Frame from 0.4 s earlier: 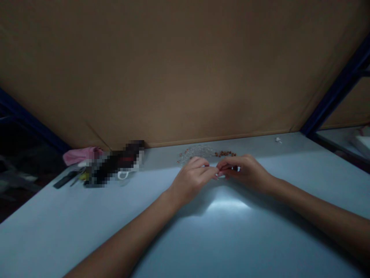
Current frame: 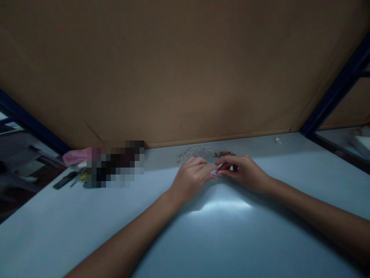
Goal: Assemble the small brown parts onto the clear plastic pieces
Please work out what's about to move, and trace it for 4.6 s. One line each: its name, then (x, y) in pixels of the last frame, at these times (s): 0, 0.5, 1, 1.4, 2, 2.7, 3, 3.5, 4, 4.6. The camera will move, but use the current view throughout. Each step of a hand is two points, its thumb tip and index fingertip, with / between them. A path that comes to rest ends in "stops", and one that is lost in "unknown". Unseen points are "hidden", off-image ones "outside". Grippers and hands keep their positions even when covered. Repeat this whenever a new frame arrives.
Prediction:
left hand: (218, 177)/(217, 170) (197, 161)/(197, 152) (198, 161)/(197, 155) (206, 168)/(206, 161) (210, 173)/(210, 169) (211, 172)/(209, 168) (210, 171)/(211, 166) (213, 171)/(213, 164) (214, 170)/(214, 163) (214, 170)/(215, 166)
right hand: (218, 173)/(216, 170) (220, 167)/(219, 165) (220, 166)/(219, 167) (220, 166)/(219, 168) (228, 159)/(224, 157) (227, 160)/(226, 159) (227, 159)/(227, 160) (217, 163)/(215, 164) (217, 165)/(216, 163) (216, 167)/(214, 165)

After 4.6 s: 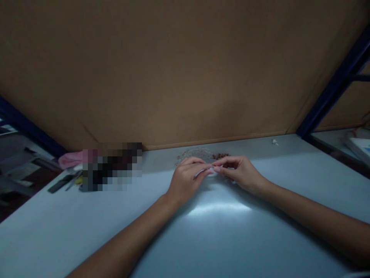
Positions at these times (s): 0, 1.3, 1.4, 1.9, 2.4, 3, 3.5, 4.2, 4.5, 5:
left hand: (212, 172)/(213, 168) (211, 175)/(208, 154) (211, 175)/(209, 156) (207, 172)/(209, 162) (206, 170)/(208, 168) (207, 168)/(208, 166) (209, 170)/(210, 164) (211, 170)/(213, 164) (212, 171)/(213, 164) (212, 173)/(215, 167)
right hand: (214, 169)/(212, 167) (216, 169)/(212, 154) (216, 168)/(212, 154) (220, 163)/(215, 158) (220, 162)/(217, 159) (218, 164)/(215, 164) (217, 164)/(217, 163) (215, 167)/(214, 166) (215, 167)/(214, 167) (218, 168)/(213, 170)

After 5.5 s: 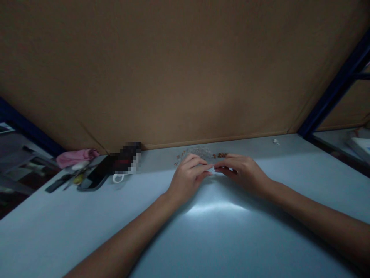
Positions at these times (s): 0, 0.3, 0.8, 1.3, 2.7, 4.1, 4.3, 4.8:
left hand: (212, 173)/(217, 168) (213, 174)/(217, 169) (211, 173)/(215, 167) (197, 162)/(197, 158) (209, 161)/(209, 159) (212, 155)/(214, 152) (209, 145)/(208, 149) (216, 161)/(212, 158)
right hand: (219, 168)/(214, 170) (219, 168)/(214, 171) (219, 169)/(215, 169) (224, 163)/(218, 160) (226, 158)/(221, 157) (229, 156)/(228, 157) (223, 159)/(221, 158) (218, 160)/(216, 159)

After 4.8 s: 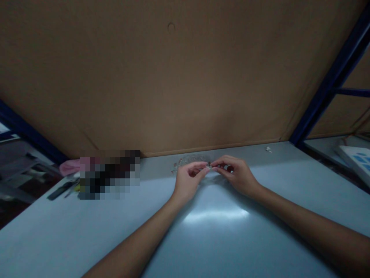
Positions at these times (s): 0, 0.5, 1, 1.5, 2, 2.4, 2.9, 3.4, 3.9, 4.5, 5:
clear plastic piece: (208, 166) (209, 169) (211, 171) (211, 173) (211, 174) (212, 174) (209, 170) (203, 165) hidden hidden hidden
left hand: (210, 169)/(208, 166) (211, 171)/(209, 169) (212, 174)/(211, 171) (213, 177)/(213, 175) (212, 176)/(214, 177) (213, 177)/(216, 178) (210, 172)/(212, 170) (204, 167)/(205, 163) (202, 168)/(203, 167) (204, 171)/(205, 161) (205, 172)/(205, 168)
right hand: (213, 168)/(211, 167) (213, 169)/(212, 169) (215, 172)/(212, 168) (216, 173)/(210, 171) (215, 174)/(209, 174) (217, 175)/(209, 174) (217, 171)/(213, 166) (211, 179)/(204, 164) (220, 172)/(211, 163) (222, 169)/(214, 164) (219, 169)/(215, 162)

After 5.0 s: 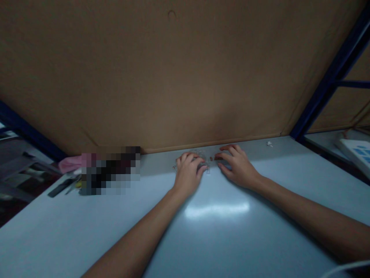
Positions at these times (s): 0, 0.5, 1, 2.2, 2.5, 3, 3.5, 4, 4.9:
right hand: (221, 164)/(216, 158) (221, 163)/(217, 160) (220, 162)/(216, 160) (219, 163)/(216, 159) (219, 165)/(215, 162) (217, 168)/(216, 168) (216, 162)/(213, 161) (216, 164)/(214, 164) (218, 162)/(214, 158)

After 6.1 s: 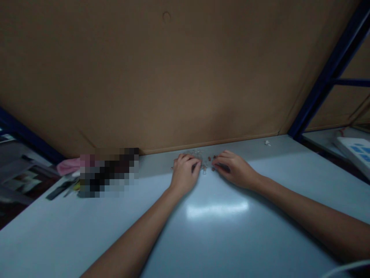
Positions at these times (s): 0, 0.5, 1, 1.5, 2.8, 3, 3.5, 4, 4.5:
left hand: (200, 163)/(202, 165) (204, 168)/(207, 164) (205, 166)/(208, 162) (213, 166)/(212, 162) (208, 164)/(207, 159) (201, 162)/(202, 159) (201, 163)/(198, 157) (202, 164)/(200, 158) (204, 169)/(202, 163)
right hand: (217, 167)/(212, 168) (215, 169)/(213, 171) (217, 167)/(214, 167) (214, 156)/(213, 159) (213, 162)/(209, 162) (215, 162)/(211, 161) (215, 163)/(211, 162) (216, 164)/(212, 162) (224, 158)/(220, 157)

